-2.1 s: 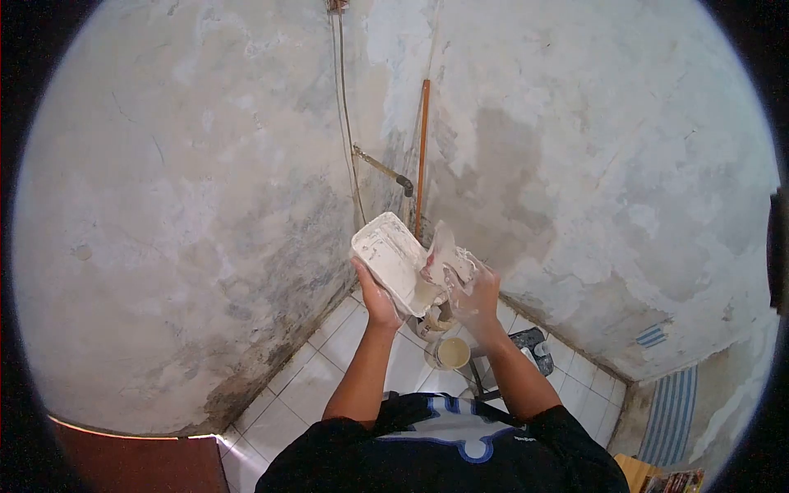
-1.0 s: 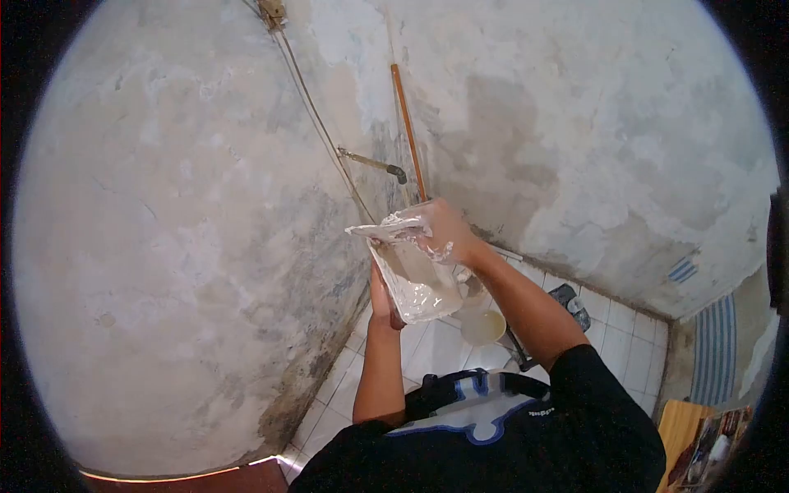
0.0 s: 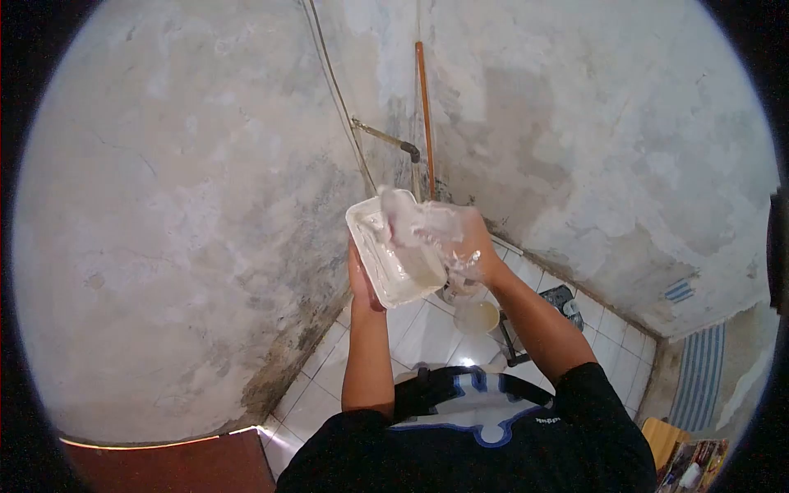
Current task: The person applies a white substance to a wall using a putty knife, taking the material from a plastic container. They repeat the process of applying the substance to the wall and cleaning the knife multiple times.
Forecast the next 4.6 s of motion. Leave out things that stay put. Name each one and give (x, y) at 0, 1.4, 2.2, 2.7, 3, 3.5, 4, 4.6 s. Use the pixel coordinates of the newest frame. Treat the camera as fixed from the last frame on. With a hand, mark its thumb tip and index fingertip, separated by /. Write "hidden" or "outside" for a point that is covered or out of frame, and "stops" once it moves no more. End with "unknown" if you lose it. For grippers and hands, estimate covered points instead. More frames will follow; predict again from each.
white rectangular plastic container: (394, 249) (405, 252) (398, 248) (368, 247) (359, 246) (363, 241) (384, 243) (397, 249)
putty knife coated in white paste: (413, 222) (413, 208) (398, 221) (384, 263) (397, 275) (425, 277) (429, 220) (430, 206)
left hand: (351, 234)/(376, 216) (360, 250)/(386, 222) (354, 243)/(383, 213) (321, 248)/(349, 222) (312, 248)/(336, 221) (322, 237)/(345, 216) (340, 234)/(371, 211) (347, 235)/(382, 217)
right hand: (423, 237)/(423, 219) (413, 220)/(421, 211) (409, 238)/(411, 216) (410, 267)/(396, 246) (426, 287)/(407, 272) (459, 295)/(441, 278) (435, 221)/(434, 216) (434, 194)/(429, 164)

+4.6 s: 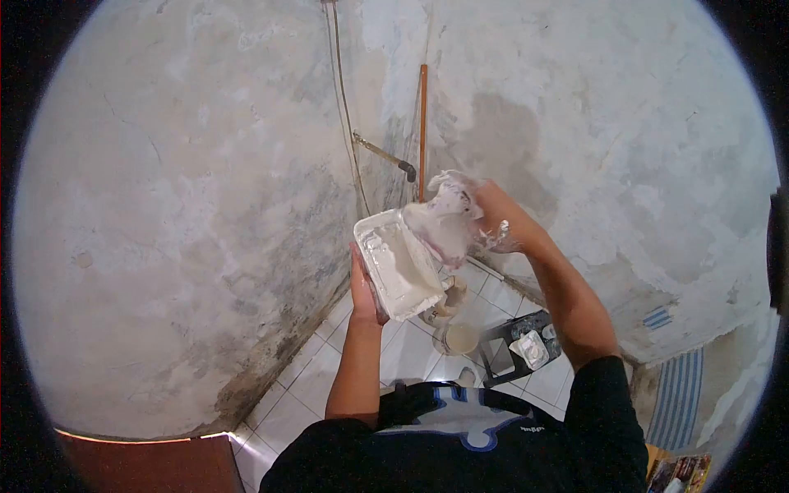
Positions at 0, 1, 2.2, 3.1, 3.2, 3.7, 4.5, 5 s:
white rectangular plastic container: (398, 264) (395, 268) (397, 265) (385, 263) (380, 262) (351, 259) (382, 267) (388, 266)
putty knife coated in white paste: (440, 224) (443, 288) (444, 292) (416, 267) (421, 274) (426, 296) (429, 302) (426, 269)
left hand: (351, 246)/(385, 231) (359, 253)/(390, 238) (355, 260)/(382, 239) (345, 260)/(370, 239) (341, 260)/(365, 237) (314, 262)/(334, 239) (341, 260)/(368, 242) (347, 259)/(373, 241)
right hand: (445, 214)/(442, 185) (445, 287)/(450, 279) (442, 282)/(445, 276) (438, 282)/(433, 266) (436, 294)/(426, 277) (445, 315)/(430, 303) (430, 289)/(434, 294) (434, 255)/(427, 259)

